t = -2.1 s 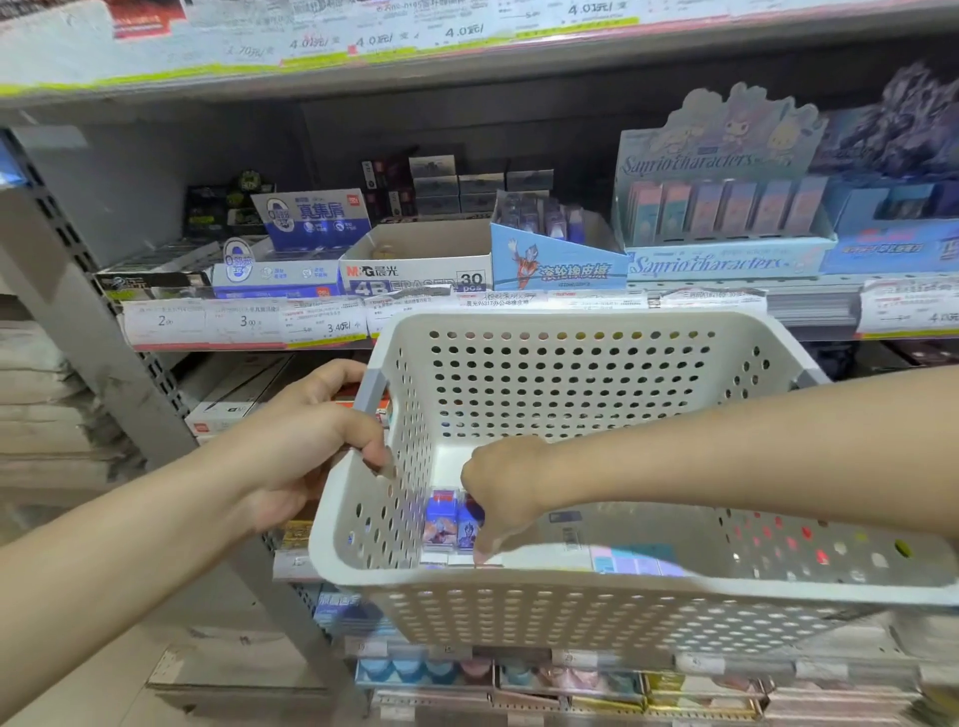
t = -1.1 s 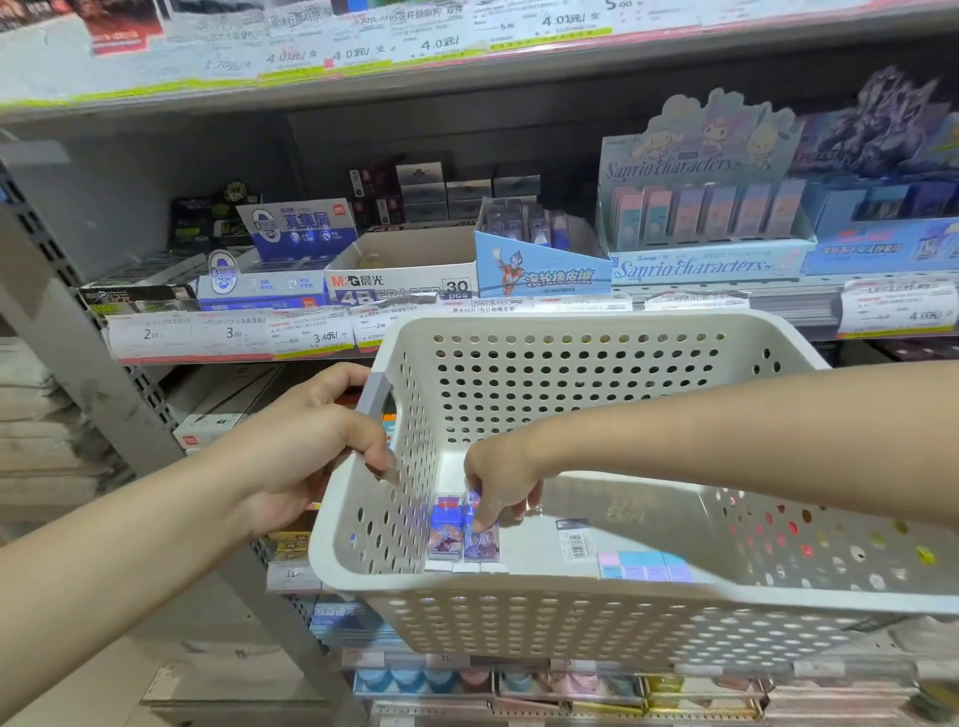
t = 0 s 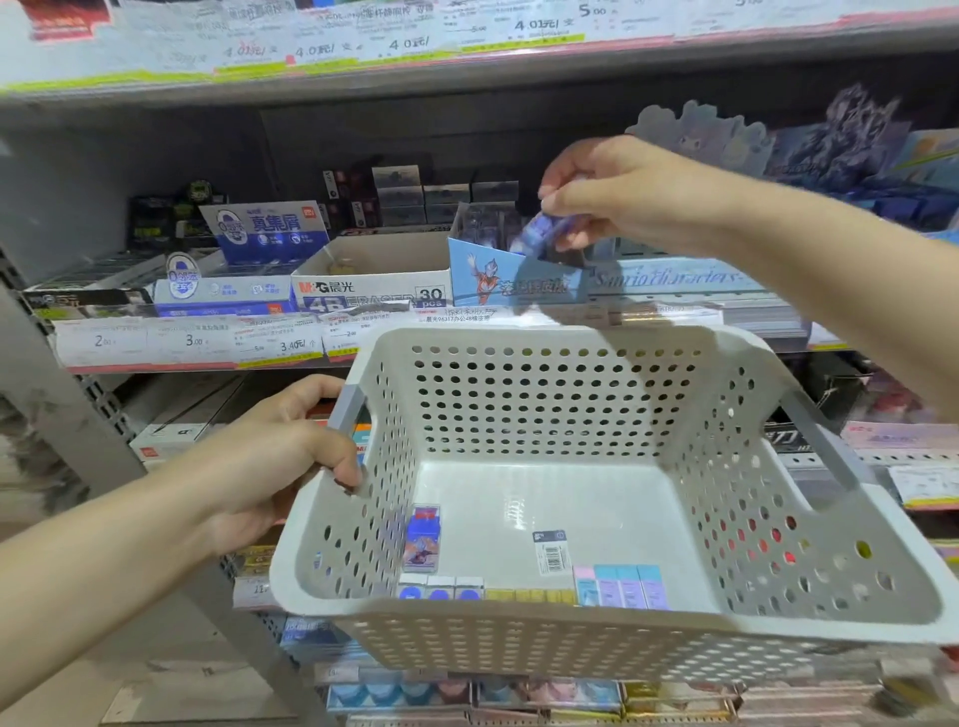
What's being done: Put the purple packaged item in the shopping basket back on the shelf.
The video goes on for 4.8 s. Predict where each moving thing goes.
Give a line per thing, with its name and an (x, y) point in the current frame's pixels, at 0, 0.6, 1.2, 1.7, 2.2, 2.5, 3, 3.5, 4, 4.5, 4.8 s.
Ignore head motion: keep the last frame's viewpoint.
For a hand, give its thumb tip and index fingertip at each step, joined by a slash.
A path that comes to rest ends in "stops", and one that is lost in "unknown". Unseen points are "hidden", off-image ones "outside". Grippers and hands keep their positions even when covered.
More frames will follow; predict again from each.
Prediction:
white perforated plastic basket: (566, 492) (551, 490) (543, 491) (544, 487) (553, 485) (556, 481) (558, 486) (568, 484) (580, 479) (567, 492) (567, 492)
purple cartoon roller eraser: (423, 540) (423, 540) (423, 540) (423, 540) (423, 540) (423, 540) (423, 540) (414, 525) (429, 533) (462, 368) (564, 257)
left hand: (350, 491)/(388, 417) (332, 497)/(372, 417) (316, 500)/(357, 420) (317, 492)/(355, 416) (325, 490)/(367, 411) (333, 488)/(371, 411) (345, 485)/(369, 410) (348, 475)/(380, 402) (361, 471)/(394, 398) (344, 488)/(381, 408) (337, 497)/(375, 417)
right hand: (539, 209)/(539, 210) (532, 251)/(518, 228) (536, 247)/(527, 227) (608, 234)/(542, 224) (614, 236)/(539, 223) (621, 245)/(537, 222) (485, 347)/(472, 376) (415, 541)/(457, 511) (417, 526)/(445, 515) (448, 347)/(448, 361) (561, 229)/(564, 235)

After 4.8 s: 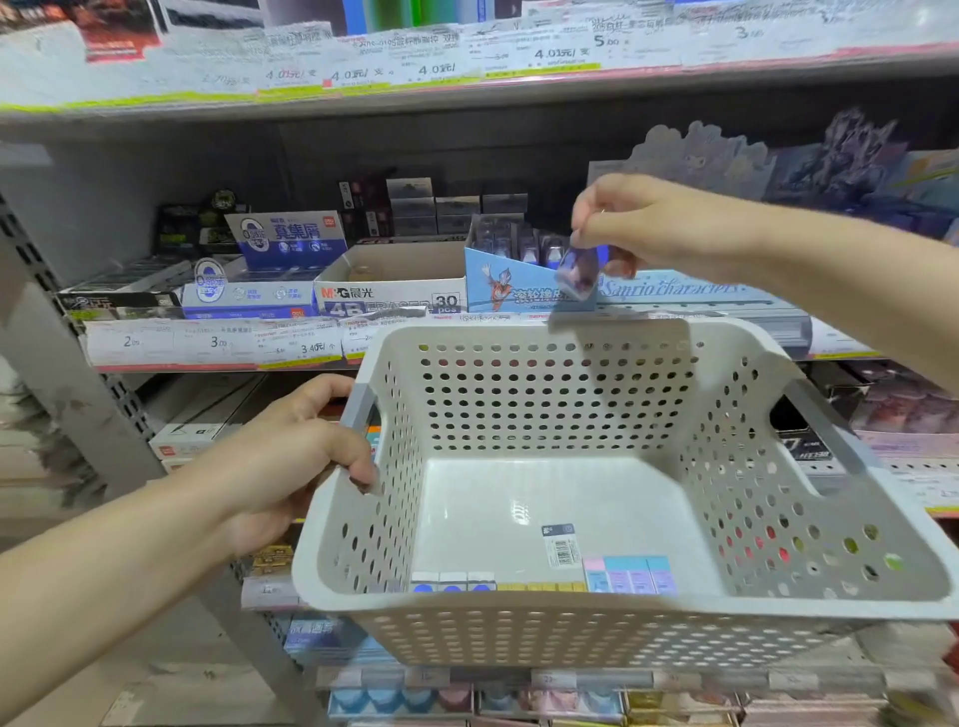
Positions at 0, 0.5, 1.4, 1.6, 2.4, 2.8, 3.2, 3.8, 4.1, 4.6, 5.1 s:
white perforated plastic basket: (578, 489) (577, 490) (583, 484) (581, 484) (585, 501) (574, 519) (566, 546) (637, 512) (678, 491) (685, 483) (682, 479)
blue stick eraser with pink tip: (596, 577) (596, 577) (596, 577) (596, 577) hidden hidden (586, 629) (653, 592) (695, 527) (688, 321) (652, 216)
left hand: (361, 489)/(395, 415) (362, 498)/(395, 420) (372, 492)/(399, 416) (383, 495)/(400, 418) (373, 494)/(404, 424) (351, 501)/(384, 430) (338, 508)/(379, 433) (411, 493)/(444, 421) (455, 486)/(481, 415) (474, 496)/(480, 416) (469, 486)/(482, 408)
right hand: (573, 240)/(576, 246) (566, 269)/(561, 229) (615, 247)/(568, 235) (629, 243)/(569, 230) (610, 550)/(612, 562) (610, 585)/(607, 586) (598, 630)/(609, 617) (651, 588)/(636, 579) (677, 489)/(665, 478) (661, 284)/(641, 283) (658, 182)/(631, 173)

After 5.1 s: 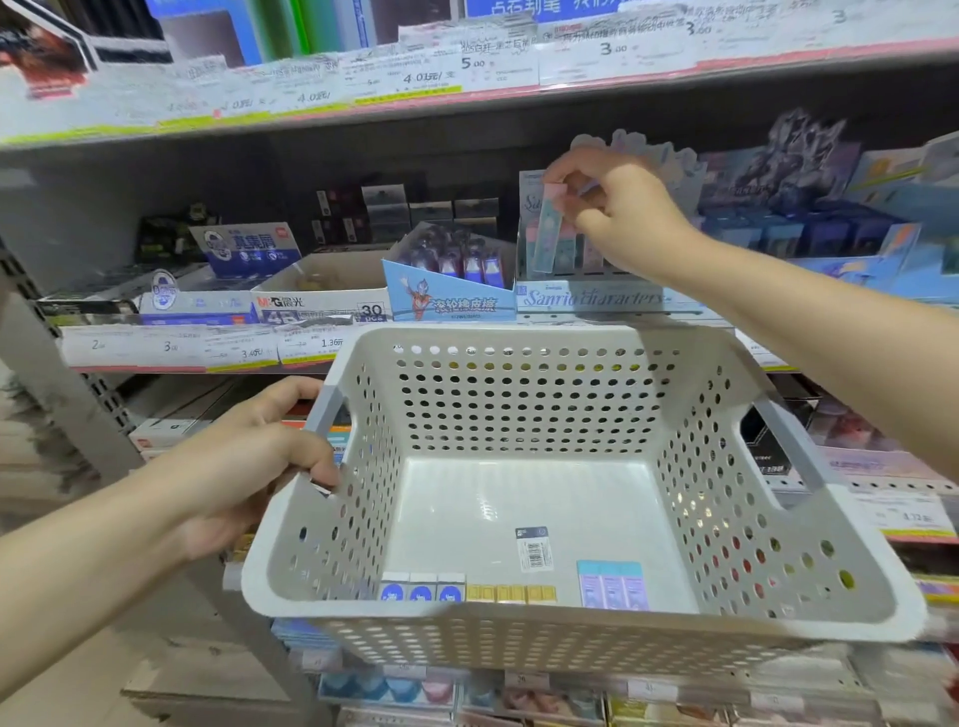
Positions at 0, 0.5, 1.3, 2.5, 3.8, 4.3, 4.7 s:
blue stick eraser with pink tip: (548, 229) (563, 232) (566, 252) stops
purple stick eraser with blue tip: (590, 586) (590, 586) (590, 586) (592, 586) (609, 247) (595, 233) (595, 247)
left hand: (325, 491)/(366, 417) (321, 489)/(363, 415) (321, 493)/(363, 417) (334, 490)/(365, 422) (330, 495)/(367, 415) (331, 497)/(372, 416) (349, 499)/(376, 418)
right hand: (567, 194)/(544, 185) (570, 193)/(550, 186) (613, 222)/(558, 222) (601, 567)/(595, 583) (616, 213)/(605, 199) (600, 202)/(592, 189) (627, 214)/(589, 204)

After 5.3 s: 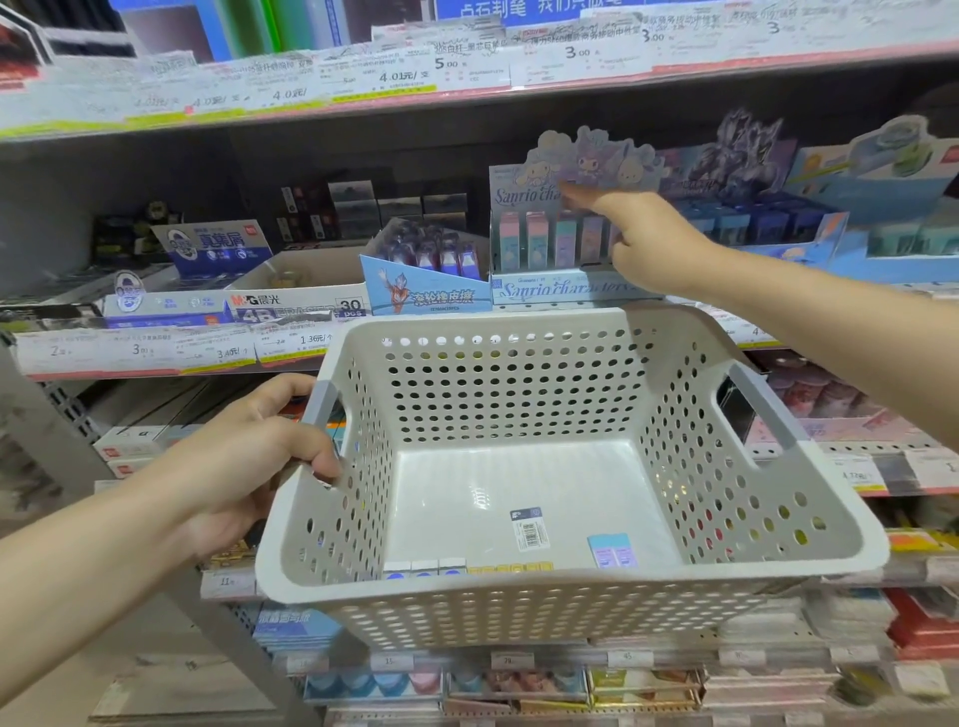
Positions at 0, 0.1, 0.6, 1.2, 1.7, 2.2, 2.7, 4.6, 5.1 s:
white perforated plastic basket: (539, 474) (540, 474) (542, 483) (545, 482) (545, 478) (556, 470) (561, 465) (568, 480) (560, 481)
purple stick eraser with blue tip: (601, 552) (601, 552) (601, 552) (610, 564) (573, 491) (597, 254) (597, 222) (592, 241) (592, 241)
left hand: (336, 477)/(364, 410) (331, 476)/(363, 412) (346, 490)/(366, 412) (327, 483)/(361, 406) (334, 490)/(363, 412) (364, 480)/(379, 408) (357, 477)/(383, 402) (363, 483)/(391, 408) (368, 481)/(383, 408)
right hand: (624, 237)/(564, 186) (618, 238)/(560, 199) (589, 495)/(591, 505) (607, 557)/(607, 534) (561, 471)/(552, 471) (595, 223)/(587, 197) (593, 199)/(589, 180) unknown

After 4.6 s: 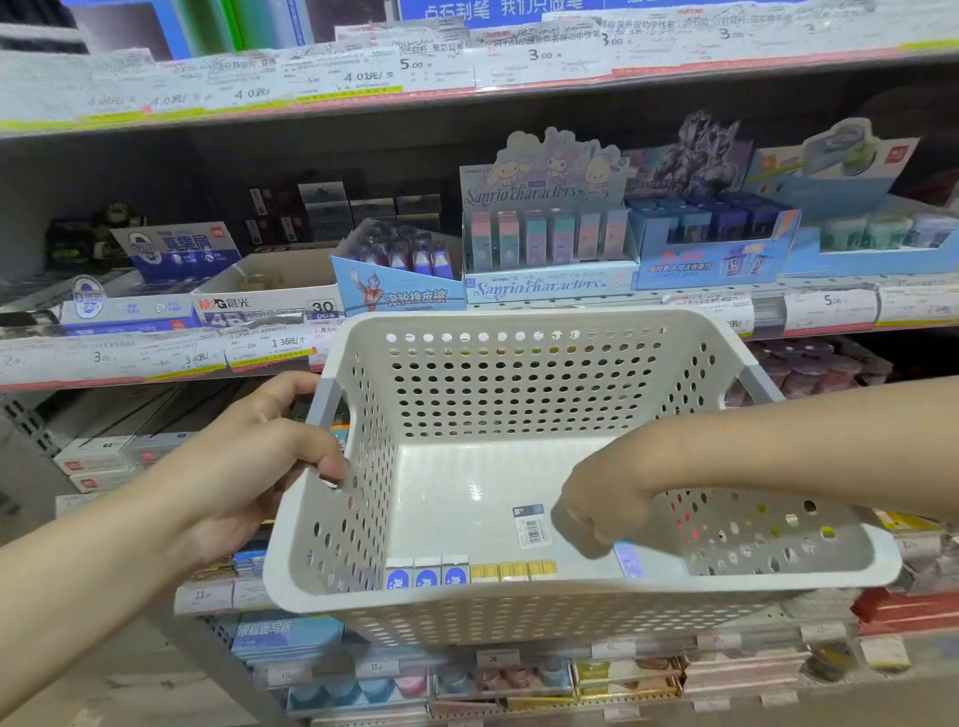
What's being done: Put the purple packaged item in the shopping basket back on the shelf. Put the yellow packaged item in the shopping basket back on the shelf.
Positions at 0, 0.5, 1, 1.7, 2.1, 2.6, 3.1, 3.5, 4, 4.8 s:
white perforated plastic basket: (542, 474) (535, 475) (530, 473) (539, 472) (539, 470) (547, 473) (558, 475) (564, 475) (570, 476) (422, 531)
purple stick eraser with blue tip: (628, 559) (614, 548) (605, 540) (606, 234) (604, 219) (596, 220) (591, 236) stops
left hand: (338, 485)/(366, 409) (344, 483)/(357, 409) (335, 486)/(350, 412) (333, 476)/(361, 411) (335, 482)/(361, 416) (352, 490)/(370, 424) (356, 500)/(375, 425) (375, 499)/(383, 426) (366, 507)/(383, 429) (189, 557)/(219, 470)

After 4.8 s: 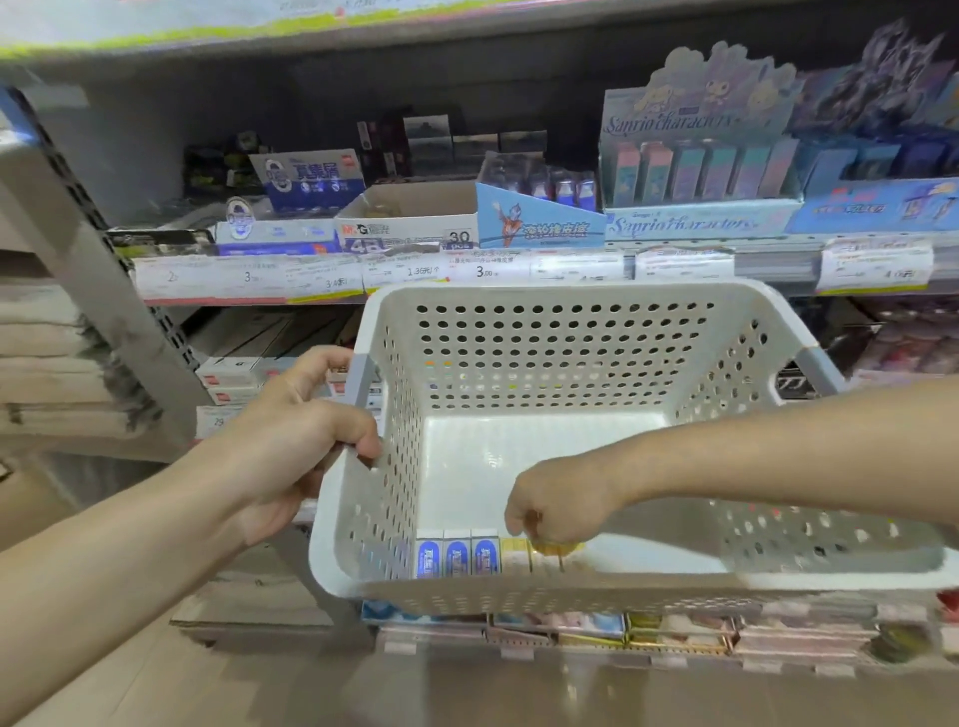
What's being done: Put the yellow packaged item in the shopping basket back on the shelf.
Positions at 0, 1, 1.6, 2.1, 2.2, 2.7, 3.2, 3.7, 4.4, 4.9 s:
white perforated plastic basket: (587, 453) (473, 447) (436, 424) (373, 417) (365, 418) (362, 398) (360, 393) (355, 385) (352, 388) (366, 389)
pair of yellow packaged erasers: (530, 556) (445, 552) (377, 368) (379, 192) (379, 185) (406, 199) (397, 210) (400, 211) (332, 205) (332, 205)
yellow packaged eraser: (574, 559) (574, 559) (574, 559) (574, 559) (574, 559) (574, 559) (574, 559) (574, 559) (574, 559) (431, 487)
left hand: (374, 454)/(396, 379) (269, 457)/(295, 385) (221, 435)/(266, 366) (178, 407)/(234, 349) (172, 408)/(228, 346) (173, 394)/(225, 336) (174, 387)/(226, 330) (170, 383)/(221, 326) (176, 390)/(213, 326) (200, 384)/(223, 325)
right hand: (549, 517)/(531, 516) (434, 553)/(433, 537) (380, 346)/(370, 343) (397, 180)/(393, 179) (400, 171)/(397, 175) (409, 182)/(417, 178) (394, 213)/(404, 209) (403, 215)/(395, 213) (362, 283)/(373, 302) (411, 461)/(422, 466)

